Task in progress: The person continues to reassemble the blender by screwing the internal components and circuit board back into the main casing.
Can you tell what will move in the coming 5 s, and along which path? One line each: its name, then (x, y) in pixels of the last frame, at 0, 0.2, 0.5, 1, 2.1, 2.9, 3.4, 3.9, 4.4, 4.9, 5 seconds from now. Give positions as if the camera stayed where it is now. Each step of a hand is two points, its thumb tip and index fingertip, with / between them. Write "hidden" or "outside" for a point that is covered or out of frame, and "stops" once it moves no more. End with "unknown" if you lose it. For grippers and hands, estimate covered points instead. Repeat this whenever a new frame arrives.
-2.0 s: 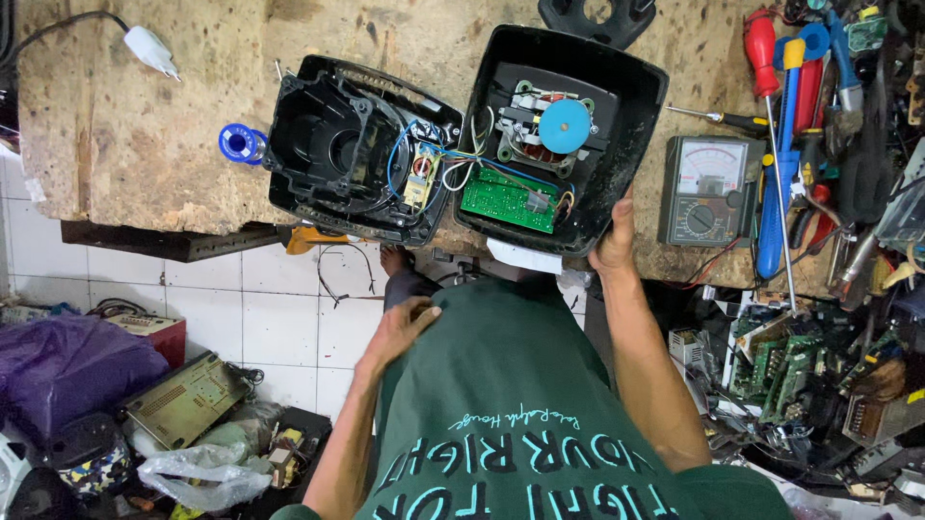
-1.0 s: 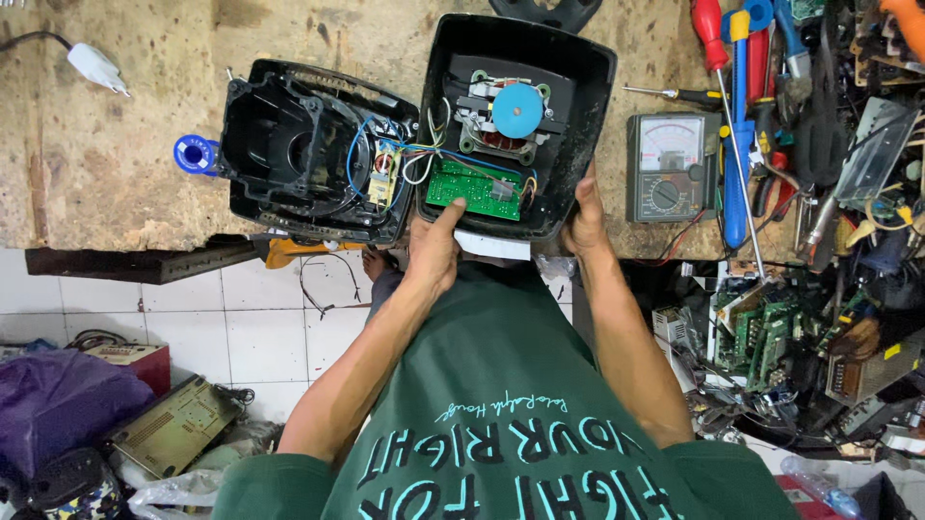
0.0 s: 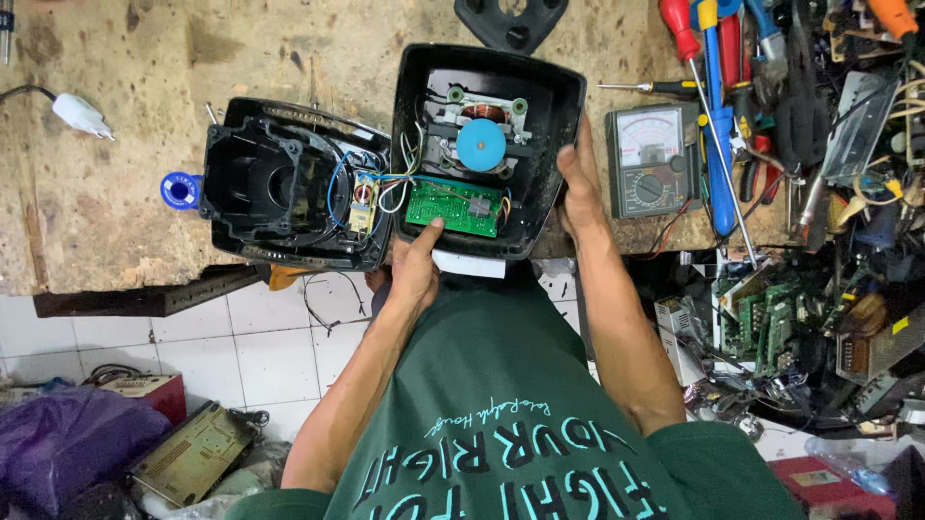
black blender casing with motor and green circuit board: (484, 152) (485, 151) (483, 150) (481, 149) (486, 173) (472, 179) stops
left hand: (437, 216)/(425, 209) (432, 215)/(421, 208) (434, 217)/(424, 209) (428, 228)/(412, 207) (442, 259)/(442, 237) (437, 274)/(435, 248) stops
right hand: (562, 137)/(583, 94) (540, 119)/(578, 78) (565, 141)/(579, 106) (580, 197)/(569, 163) (536, 213)/(584, 156) (515, 243)/(579, 154) (513, 244)/(577, 156) (512, 240)/(575, 153) (509, 244)/(573, 150) stops

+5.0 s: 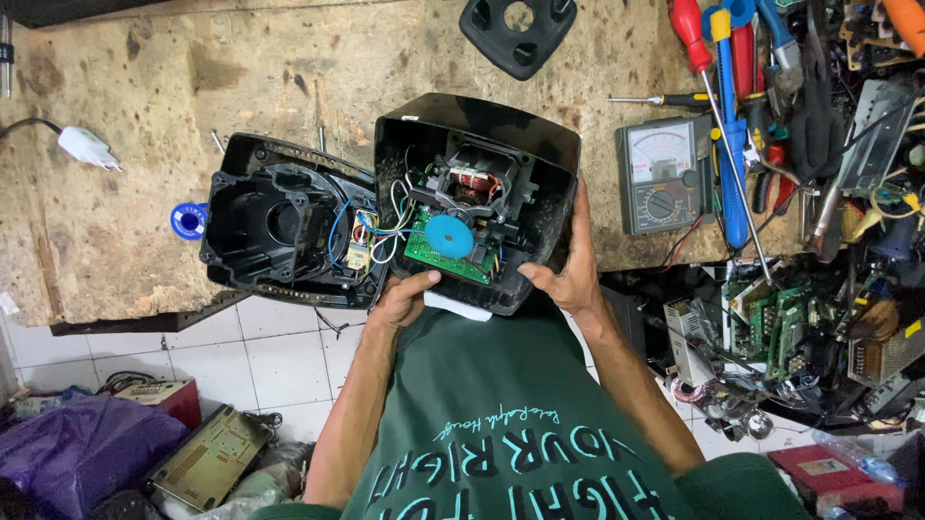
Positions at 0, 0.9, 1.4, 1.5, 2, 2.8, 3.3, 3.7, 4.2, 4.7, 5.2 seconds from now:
black blender casing with motor and green circuit board: (474, 202) (475, 187) (477, 168) (476, 170) (468, 177) stops
long red-handled screwdriver: (707, 85) (707, 85) (707, 85) (707, 85) (707, 85) (707, 85) (707, 85) (707, 85) (707, 85) (707, 85) (675, 94)
left hand: (442, 287)/(441, 262) (441, 272)/(438, 251) (443, 247)/(438, 229) (442, 247)/(439, 231) (428, 307)/(432, 270) (405, 324)/(407, 326) (422, 300)/(424, 288) (445, 278)/(448, 256) (430, 283)/(451, 269) (400, 289)/(406, 273) (447, 205)/(432, 167)
right hand: (520, 270)/(582, 172) (524, 230)/(570, 141) (543, 184)/(566, 122) (551, 182)/(567, 123) (584, 220)/(584, 174) (565, 241)/(566, 221) (563, 240)/(566, 221) (563, 238)/(566, 222) (563, 237)/(567, 221) (588, 224)/(589, 206) (733, 204)/(748, 180)

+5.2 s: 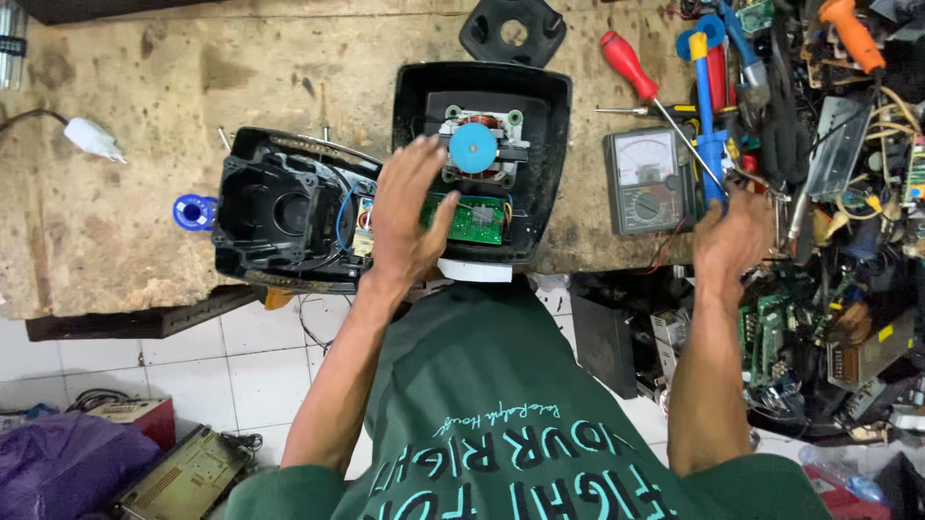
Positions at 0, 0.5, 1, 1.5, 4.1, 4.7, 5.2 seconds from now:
black blender casing with motor and green circuit board: (480, 163) (480, 163) (480, 163) (480, 163) (496, 174) (494, 165) (489, 169)
long red-handled screwdriver: (659, 107) (687, 86) (766, 73) (680, 15) (729, 76) (760, 83) (717, 102)
left hand: (455, 190)/(442, 152) (451, 176)/(433, 127) (614, 157)/(645, 79) (608, 113)/(630, 45) (499, 180)/(494, 128) (480, 178)/(472, 107) (453, 140)/(477, 133)
right hand: (716, 205)/(729, 183) (737, 189)/(734, 191) (604, 152)/(603, 170) (556, 118)/(575, 155) outside outside/(904, 19) outside/(874, 87)

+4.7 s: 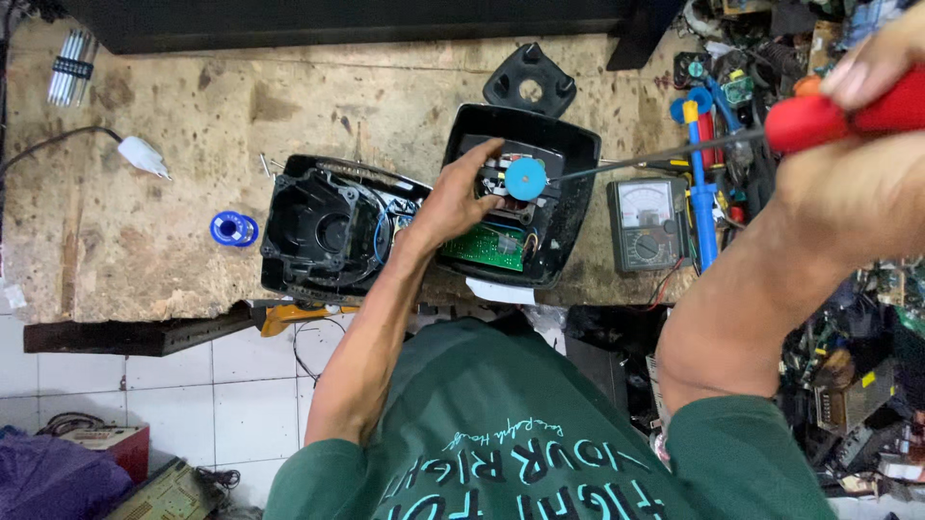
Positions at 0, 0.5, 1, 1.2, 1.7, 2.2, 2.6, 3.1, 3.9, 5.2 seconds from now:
black blender casing with motor and green circuit board: (517, 195) (513, 198) (514, 198) (515, 198) (515, 197) (517, 193) (508, 196) (498, 190) (466, 183) (466, 183)
black blender base cover with small yellow board: (344, 231) (344, 231) (344, 231) (344, 231) (344, 231) (344, 231) (344, 231) (344, 231) (351, 227) (367, 210)
long red-handled screwdriver: (759, 133) (718, 149) (707, 129) (703, 123) (687, 112) (620, 133) (639, 122) (620, 232) (608, 303) (639, 230)
left hand: (504, 205)/(502, 142) (491, 166)/(510, 162) (496, 173)/(507, 175) (496, 172)/(506, 174) (495, 170)/(509, 171) (498, 204)/(503, 148) (491, 200)/(498, 153) (491, 198)/(485, 147) (379, 291)/(373, 286) (409, 270)/(409, 295)
right hand: outside/(874, 86) (895, 118)/(857, 132) (912, 101)/(835, 102) (904, 90)/(827, 90) (905, 81)/(800, 47) (875, 95)/(791, 115) (816, 54)/(776, 67) unknown

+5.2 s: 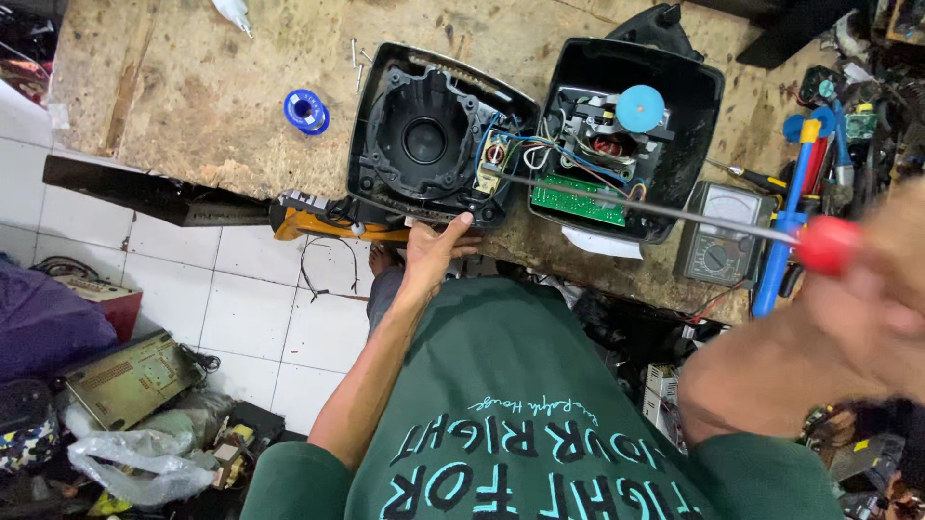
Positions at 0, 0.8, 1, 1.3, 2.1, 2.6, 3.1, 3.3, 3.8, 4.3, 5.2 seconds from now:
black blender base cover with small yellow board: (441, 139) (446, 136) (449, 136) (452, 135) (452, 132) (445, 124) (434, 117) (437, 117) (439, 116) (428, 87) (553, 31)
long red-handled screwdriver: (792, 238) (673, 190) (679, 190) (684, 191) (666, 184) (606, 145) (572, 125) (571, 105) (600, 93) (577, 88) (682, 52)
left hand: (469, 215)/(459, 240) (466, 213)/(429, 241) (466, 213)/(443, 237) (466, 214)/(428, 240) (466, 212)/(427, 239) (468, 213)/(432, 244) (468, 210)/(432, 243) (469, 210)/(432, 243) (468, 211)/(460, 245) (518, 183)/(520, 148) (531, 169)/(543, 133)
right hand: (912, 256)/(869, 306) outside/(831, 173) outside/(838, 171) outside/(845, 173) outside/(832, 138) (858, 180)/(783, 123) (840, 76)/(665, 138) (822, 71)/(717, 39) (730, 78)/(627, 57) (774, 48)/(671, 20) outside

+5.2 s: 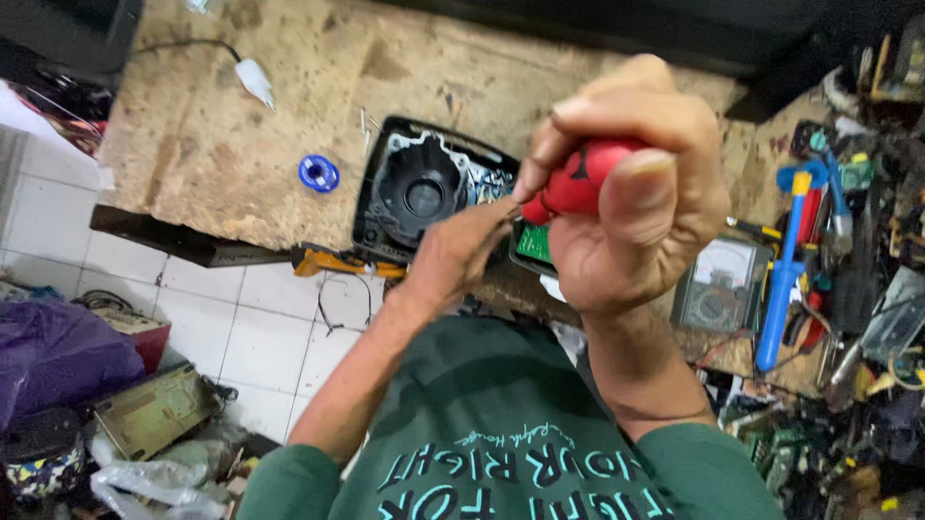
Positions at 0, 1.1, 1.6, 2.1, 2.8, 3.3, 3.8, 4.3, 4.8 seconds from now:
long red-handled screwdriver: (536, 209) (580, 202) (541, 199) (560, 203) (534, 215) (572, 200) (525, 206) (539, 213) (537, 214)
left hand: (509, 232)/(519, 201) (511, 235)/(512, 229) (509, 229)/(518, 213) (504, 232)/(515, 224) (503, 224)/(520, 214) (503, 231)/(513, 227) (508, 226)/(513, 222) (502, 224)/(519, 212) (502, 222)/(518, 214)
right hand: (649, 161)/(575, 114) (662, 166)/(573, 156) (690, 146)/(584, 121) (657, 153)/(535, 191) (643, 143)/(590, 108) (629, 145)/(559, 150) (669, 127)/(591, 85) (699, 94)/(574, 118) (670, 133)/(612, 64)

